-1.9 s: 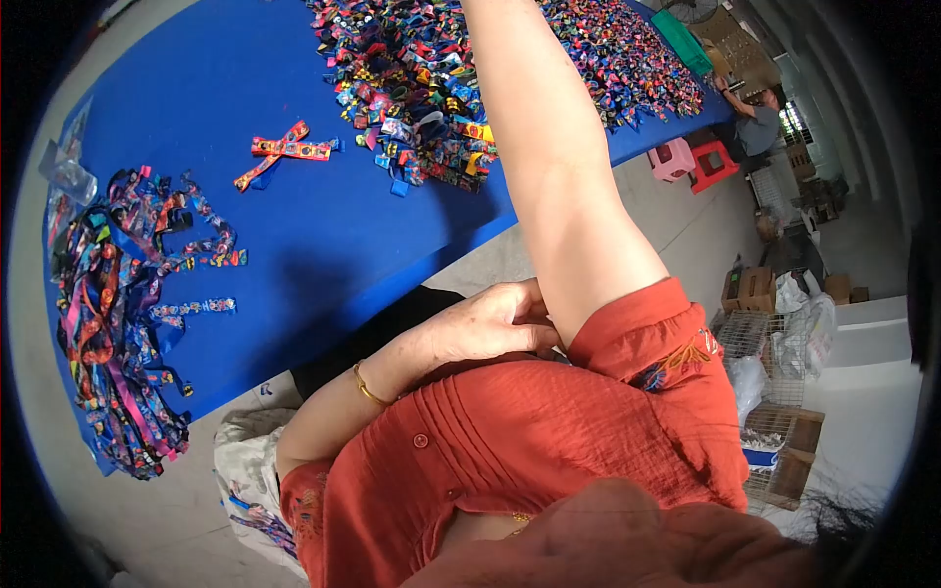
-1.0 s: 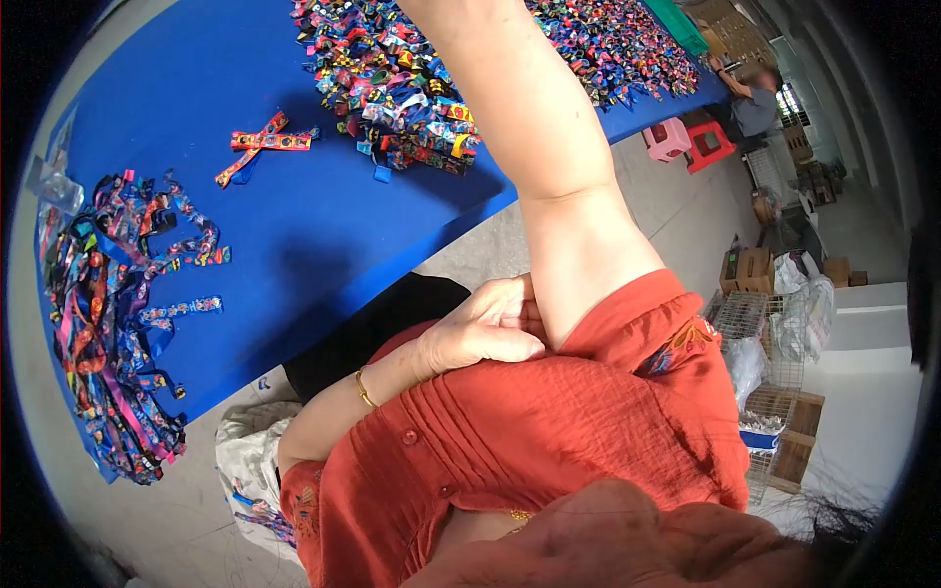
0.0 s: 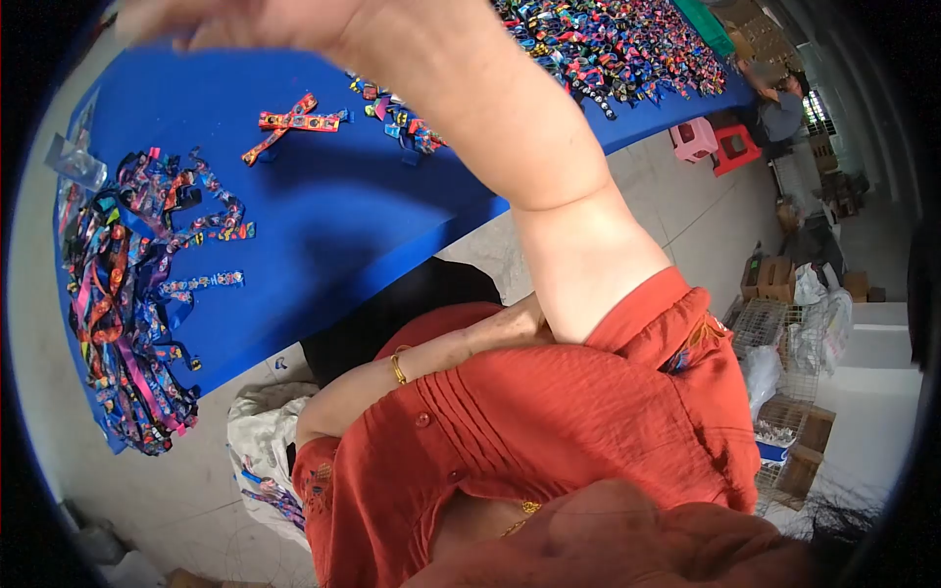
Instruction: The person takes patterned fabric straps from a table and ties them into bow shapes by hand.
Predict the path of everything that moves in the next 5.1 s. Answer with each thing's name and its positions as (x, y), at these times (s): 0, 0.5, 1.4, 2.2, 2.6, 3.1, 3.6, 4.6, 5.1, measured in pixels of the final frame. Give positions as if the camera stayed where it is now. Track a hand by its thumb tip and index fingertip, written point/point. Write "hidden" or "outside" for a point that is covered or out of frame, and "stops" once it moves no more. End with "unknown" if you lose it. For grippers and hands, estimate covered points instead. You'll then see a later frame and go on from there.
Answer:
blue patterned fabric strap: (228, 200) (228, 200) (228, 200) (228, 200) (228, 200) (228, 200) (232, 209) (250, 152) (274, 132)
left hand: (581, 338)/(600, 323) (523, 366)/(533, 371) unknown

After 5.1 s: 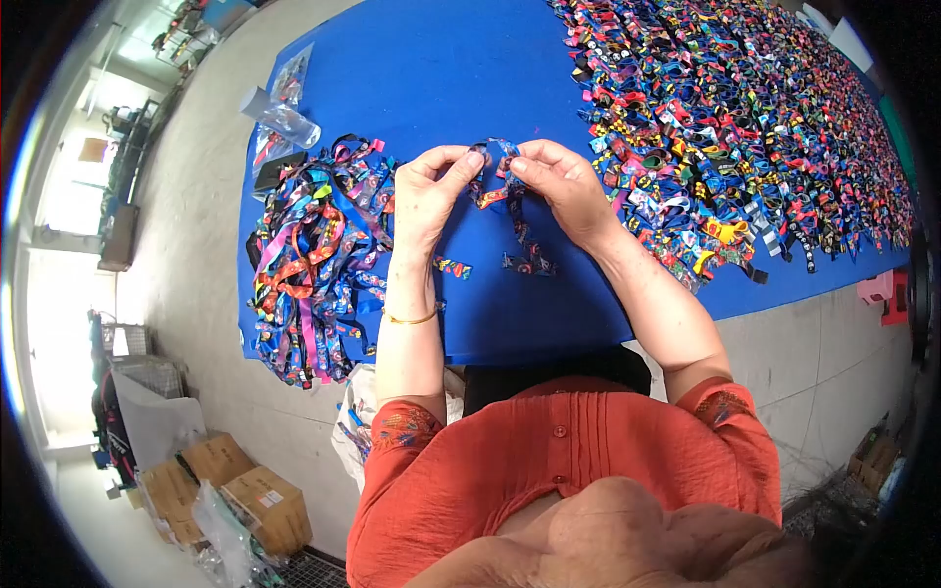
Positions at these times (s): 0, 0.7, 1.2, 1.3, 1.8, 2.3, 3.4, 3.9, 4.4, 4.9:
blue patterned fabric strap: (510, 188) (513, 201) (538, 149) (537, 155) (512, 185) (506, 171) (472, 174) (456, 172) (439, 179) (493, 186)
left hand: (478, 160)/(481, 154) (501, 179)/(503, 176) (484, 187)/(490, 180) (453, 178)/(454, 170) (492, 179)/(496, 178) (494, 181)/(495, 189) (449, 162)/(458, 169) (413, 156)/(434, 154) (422, 157)/(437, 164) (484, 175)/(501, 180)
right hand: (517, 164)/(505, 159) (514, 164)/(512, 162) (559, 126)/(562, 124) (547, 133)/(548, 132) (516, 162)/(516, 162) (516, 164)/(515, 158) (499, 192)/(493, 192) (493, 207)/(486, 181) (511, 178)/(510, 172) (509, 178)/(508, 180)

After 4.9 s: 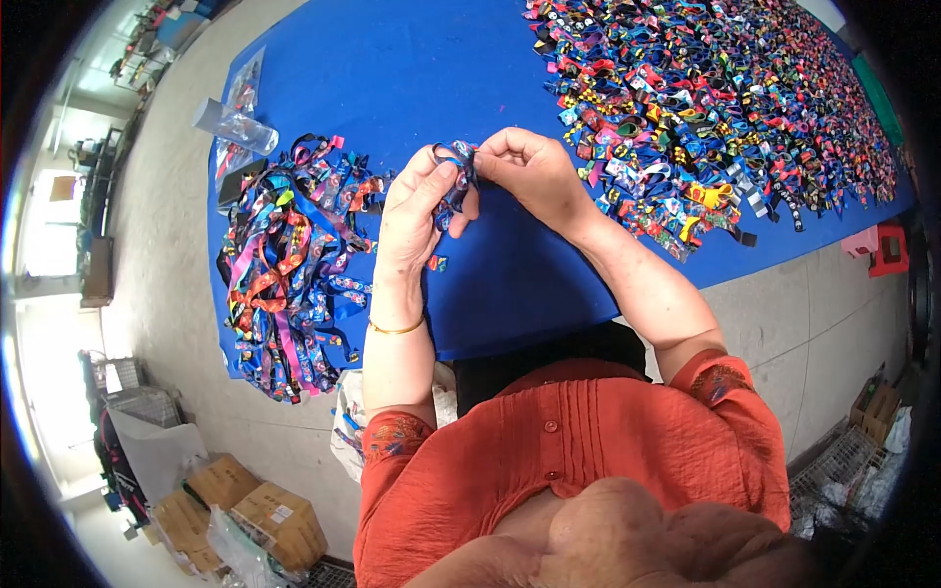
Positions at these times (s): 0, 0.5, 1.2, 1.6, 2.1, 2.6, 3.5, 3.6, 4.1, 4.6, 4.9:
blue patterned fabric strap: (460, 171) (463, 168) (465, 162) (475, 161) (468, 161) (455, 167) (462, 170) (469, 168) (476, 169) stops
left hand: (449, 160)/(468, 163) (450, 158)/(467, 165) (445, 153)/(460, 160) (473, 165)/(475, 178) (448, 156)/(453, 155) (423, 162)/(435, 148) (442, 158)/(448, 159) (449, 159)/(455, 165) (467, 166)/(471, 176) stops
right hand: (476, 160)/(476, 162) (479, 156)/(474, 167) (485, 148)/(477, 143) (481, 149)/(481, 145) (500, 129)/(495, 125) (500, 132)/(492, 126) (488, 142)/(486, 135) (487, 141)/(485, 135) (480, 153)/(477, 150) (481, 151)/(476, 147) (484, 149)/(482, 139)

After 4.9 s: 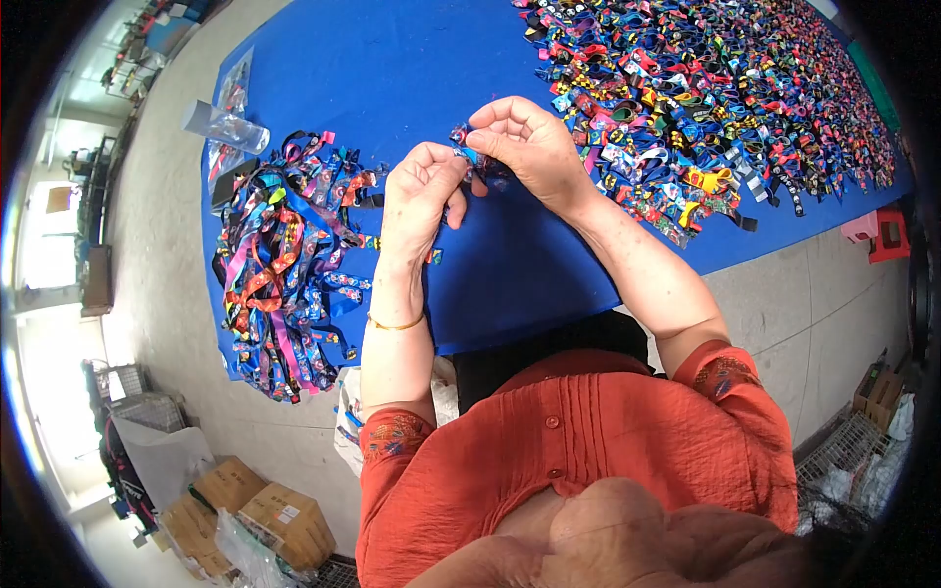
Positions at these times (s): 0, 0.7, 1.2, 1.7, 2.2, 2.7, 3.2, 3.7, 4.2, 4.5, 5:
blue patterned fabric strap: (470, 154) (469, 167) (449, 154) (462, 163) (466, 159) (463, 155) (458, 156) stops
left hand: (458, 156)/(464, 165) (473, 169)/(481, 172) (442, 145)/(453, 156) (458, 155)/(455, 157) (465, 158)/(456, 156) (451, 153)/(449, 154) (445, 149)/(444, 156) (452, 152)/(440, 151) (458, 154)/(446, 152) (451, 153)/(437, 153) (441, 149)/(440, 150)
right hand: (475, 137)/(473, 127) (466, 154)/(475, 138) (470, 139)/(465, 145) (472, 137)/(467, 146) (474, 135)/(473, 135) (484, 133)/(477, 117) (465, 155)/(462, 128) (462, 156)/(457, 133) (465, 150)/(464, 156) (466, 147)/(465, 156) (463, 161)/(470, 169)

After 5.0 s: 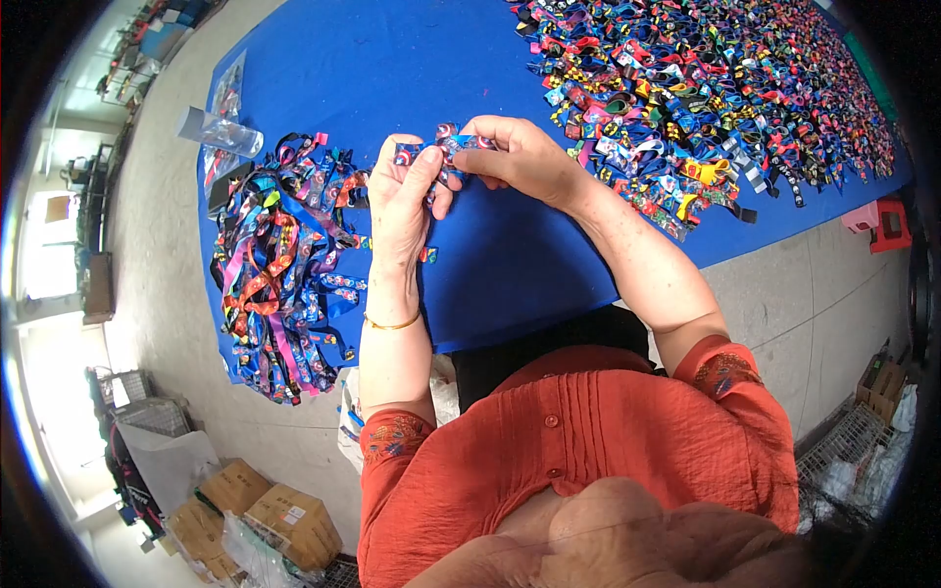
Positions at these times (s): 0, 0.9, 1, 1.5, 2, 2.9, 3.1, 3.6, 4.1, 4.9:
blue patterned fabric strap: (445, 148) (442, 153) (442, 154) (445, 154) (447, 155) (446, 159) (434, 165) (439, 163) (453, 165) (449, 164)
left hand: (431, 147)/(430, 148) (426, 153)/(427, 150) (425, 155)/(429, 146) (427, 162)/(436, 138) (438, 163)/(431, 149) (446, 158)/(433, 161) (433, 156)/(424, 162) (424, 159)/(415, 170) (441, 169)/(423, 172) (456, 168)/(429, 175)
right hand: (454, 159)/(461, 166) (451, 168)/(463, 173) (453, 169)/(464, 174) (453, 167)/(464, 173) (460, 167)/(465, 169) (461, 166)/(455, 149) (461, 169)/(450, 159) (475, 151)/(454, 162) (473, 143)/(462, 141) (466, 160)/(471, 151)

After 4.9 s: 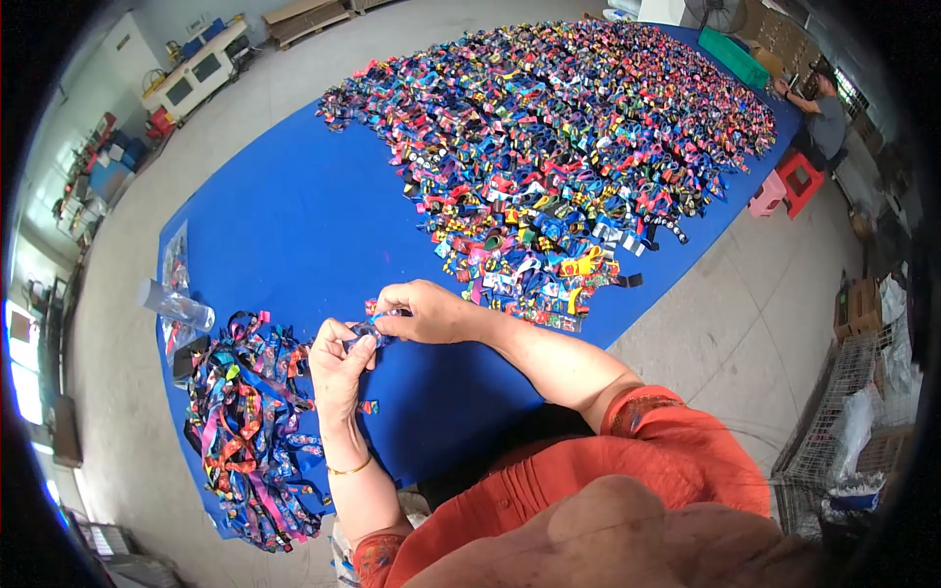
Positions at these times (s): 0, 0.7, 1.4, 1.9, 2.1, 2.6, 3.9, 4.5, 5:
blue patterned fabric strap: (368, 332) (363, 324) (374, 328) (377, 327) (377, 327) (375, 323) (375, 309) (359, 314) (352, 324)
left hand: (372, 335)/(355, 344) (366, 327)/(356, 331) (372, 328)/(365, 335) (372, 329)/(367, 334) (372, 331)/(367, 333) (376, 326)/(369, 329) (375, 326)/(366, 332) (340, 325)/(328, 313) (350, 326)/(343, 299)
right hand: (379, 326)/(382, 317) (373, 321)/(388, 334) (372, 312)/(383, 329) (372, 315)/(377, 333) (375, 317)/(385, 333) (371, 307)/(377, 319) (390, 276)/(392, 286) (384, 305)/(383, 297) (374, 313)/(376, 314)

